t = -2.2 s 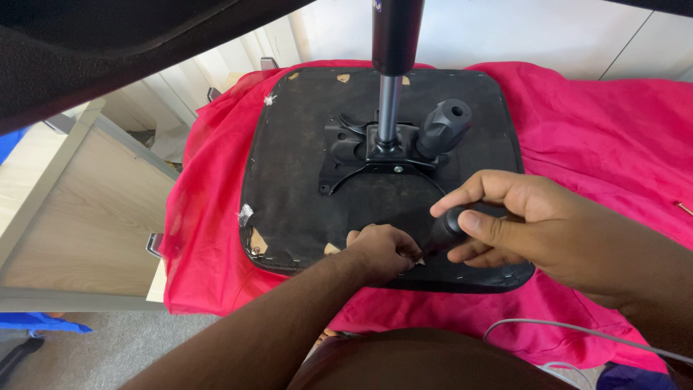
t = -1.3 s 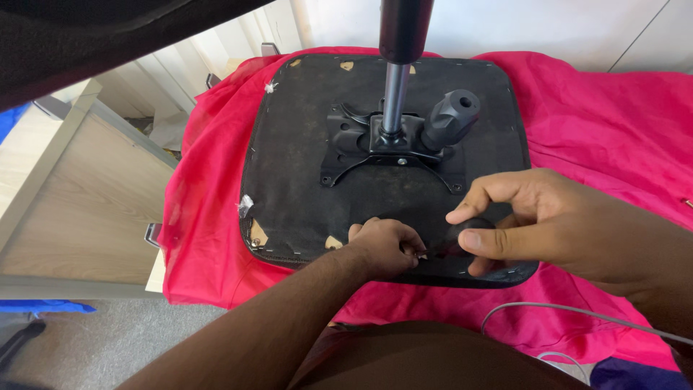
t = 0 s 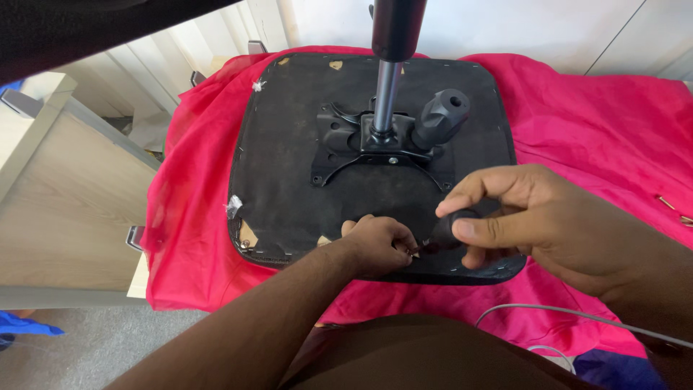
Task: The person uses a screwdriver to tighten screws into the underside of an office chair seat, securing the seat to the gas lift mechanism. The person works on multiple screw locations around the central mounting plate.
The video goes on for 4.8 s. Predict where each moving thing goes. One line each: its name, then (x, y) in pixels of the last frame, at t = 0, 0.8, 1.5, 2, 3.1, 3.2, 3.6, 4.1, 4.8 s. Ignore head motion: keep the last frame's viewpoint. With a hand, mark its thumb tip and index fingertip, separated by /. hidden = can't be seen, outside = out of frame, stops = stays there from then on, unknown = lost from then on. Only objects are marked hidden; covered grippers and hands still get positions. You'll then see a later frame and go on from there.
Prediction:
black-handled screwdriver: (446, 233) (448, 230) (450, 221) (455, 229) (460, 231) (463, 239) (457, 219) (454, 229) (461, 219)
right hand: (463, 228)/(455, 215) (464, 219)/(450, 206) (471, 205)/(473, 203) (459, 230)/(453, 222) (492, 224)/(469, 215) (489, 233)/(466, 221) (481, 204)/(470, 201) (477, 221)/(465, 212) (496, 208)/(478, 193)

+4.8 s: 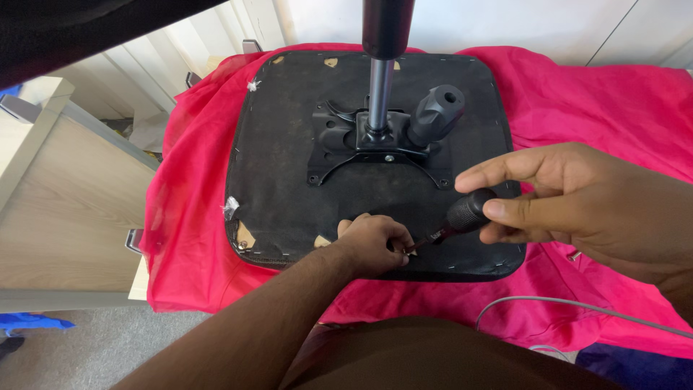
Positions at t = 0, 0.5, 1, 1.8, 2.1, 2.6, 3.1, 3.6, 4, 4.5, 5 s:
black-handled screwdriver: (459, 218) (457, 221) (448, 220) (448, 217) (448, 218) (450, 219) (443, 217) (439, 213) stops
left hand: (405, 263)/(409, 252) (408, 263)/(412, 251) (459, 262)/(437, 235) (467, 247)/(451, 198) (460, 239)/(446, 208) (461, 246)/(446, 219) (454, 242)/(441, 217) (450, 236)/(433, 214) (451, 231)/(428, 214) (453, 239)/(430, 216) (450, 238)/(429, 219)
right hand: (493, 207)/(476, 191) (488, 216)/(481, 200) (473, 219)/(472, 200) (476, 224)/(470, 200) (463, 227)/(460, 202) (458, 230)/(464, 207) (466, 225)/(456, 202) (444, 221)/(443, 198) (454, 218)/(444, 199) (471, 212)/(463, 206) (463, 210)/(459, 205)

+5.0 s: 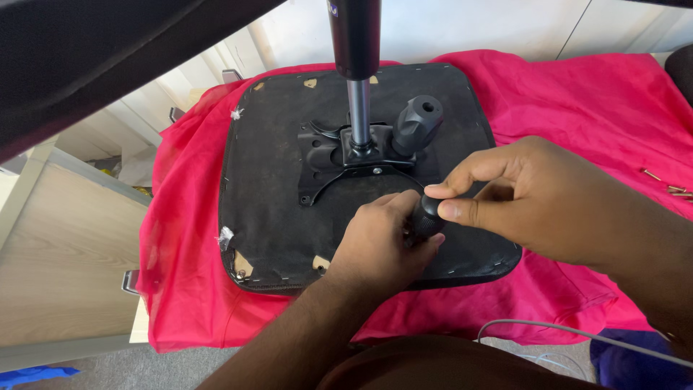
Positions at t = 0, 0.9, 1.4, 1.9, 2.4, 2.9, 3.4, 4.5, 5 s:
black-handled screwdriver: (427, 216) (426, 216) (429, 212) (428, 215) (427, 216) (429, 219) (427, 226) (439, 224) (438, 225)
left hand: (441, 243)/(418, 226) (458, 233)/(430, 216) (461, 228)/(436, 213) (452, 224)/(435, 211) (457, 225)/(440, 207) (458, 227)/(440, 218) (457, 230)/(438, 219) (458, 239)/(445, 218) (452, 254)/(436, 229)
right hand: (450, 214)/(446, 209) (440, 217)/(450, 205) (421, 226)/(428, 205) (430, 217)/(435, 203) (416, 227)/(438, 200) (436, 222)/(429, 205) (436, 226)/(435, 207) (448, 235)/(445, 206) (437, 237)/(452, 213)

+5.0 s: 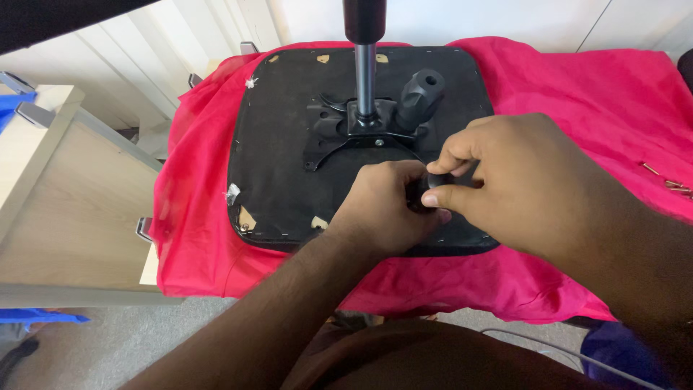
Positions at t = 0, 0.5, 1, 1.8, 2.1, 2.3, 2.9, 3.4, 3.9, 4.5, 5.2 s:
black-handled screwdriver: (432, 187) (420, 187) (419, 177) (409, 184) (406, 182) (407, 182) (411, 172) (406, 180) (400, 172) (410, 168) (414, 172)
left hand: (443, 216)/(430, 193) (426, 210)/(424, 189) (425, 209)/(420, 187) (415, 210)/(414, 192) (413, 208)/(414, 189) (412, 209)/(414, 190) (432, 204)/(426, 177) (418, 203)/(423, 181) (416, 205)/(417, 178) (403, 200)/(419, 165) (420, 206)/(426, 172)
right hand: (430, 197)/(446, 176) (422, 197)/(427, 172) (433, 183)/(420, 157) (418, 190)/(408, 171) (417, 186)/(407, 169) (419, 187)/(409, 170) (408, 182)/(410, 155) (408, 188)/(409, 166) (404, 174)/(386, 152) (417, 166)/(423, 145) (419, 164)/(412, 147)

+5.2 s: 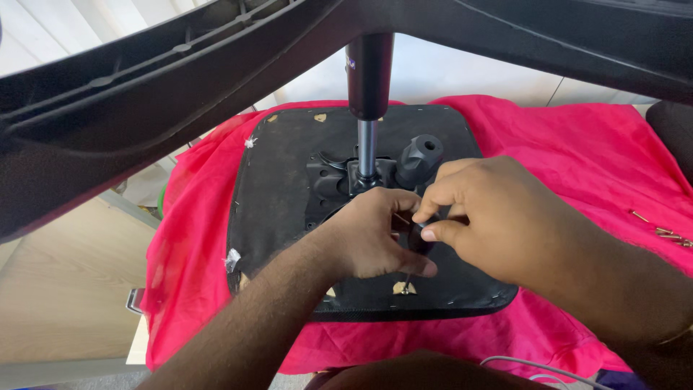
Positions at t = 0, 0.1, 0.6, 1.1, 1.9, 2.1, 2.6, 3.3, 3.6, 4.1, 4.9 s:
black-handled screwdriver: (418, 239) (418, 240) (420, 243) (421, 240) (423, 236) (424, 235) (428, 229) (433, 230) (432, 236) (424, 239) (437, 243)
left hand: (426, 273)/(428, 237) (433, 273)/(428, 240) (435, 279)/(433, 239) (427, 270)/(427, 238) (444, 275)/(433, 211) (428, 268)/(419, 209) (442, 267)/(418, 192) (436, 268)/(425, 209) (429, 266)/(431, 210) (434, 270)/(424, 219) (439, 271)/(428, 224)
right hand: (423, 234)/(414, 217) (424, 239)/(416, 218) (423, 246)/(427, 225) (421, 245)/(416, 226) (418, 243)/(434, 223) (423, 253)/(439, 227) (426, 246)/(454, 229) (431, 249)/(460, 230) (430, 253)/(434, 224) (430, 251)/(413, 225) (431, 257)/(441, 232)

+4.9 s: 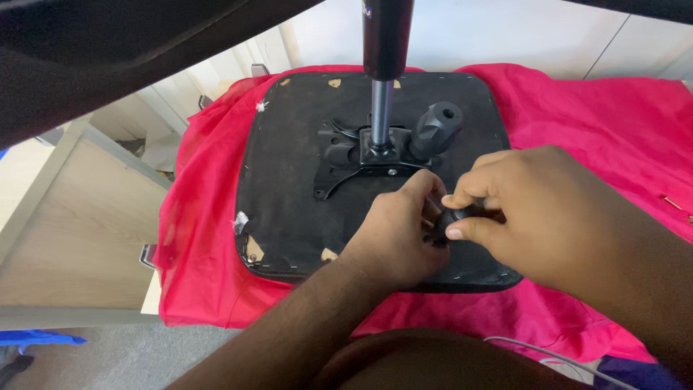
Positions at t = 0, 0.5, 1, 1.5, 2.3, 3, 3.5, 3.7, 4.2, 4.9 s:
black-handled screwdriver: (452, 220) (452, 222) (456, 216) (453, 215) (453, 218) (451, 223) (453, 221) (451, 223) (434, 220) (450, 214)
left hand: (451, 249)/(443, 200) (447, 253)/(433, 208) (459, 245)/(446, 202) (463, 246)/(445, 192) (454, 245)/(447, 191) (450, 248)/(448, 196) (454, 251)/(443, 192) (449, 250)/(443, 201) (441, 246)/(434, 194) (457, 257)/(434, 184)
right hand: (444, 233)/(456, 208) (455, 237)/(455, 203) (459, 236)/(473, 212) (454, 238)/(476, 220) (454, 232)/(449, 204) (452, 235)/(450, 210) (444, 235)/(449, 205) (452, 237)/(455, 216) (438, 236)/(427, 208) (453, 235)/(482, 223)

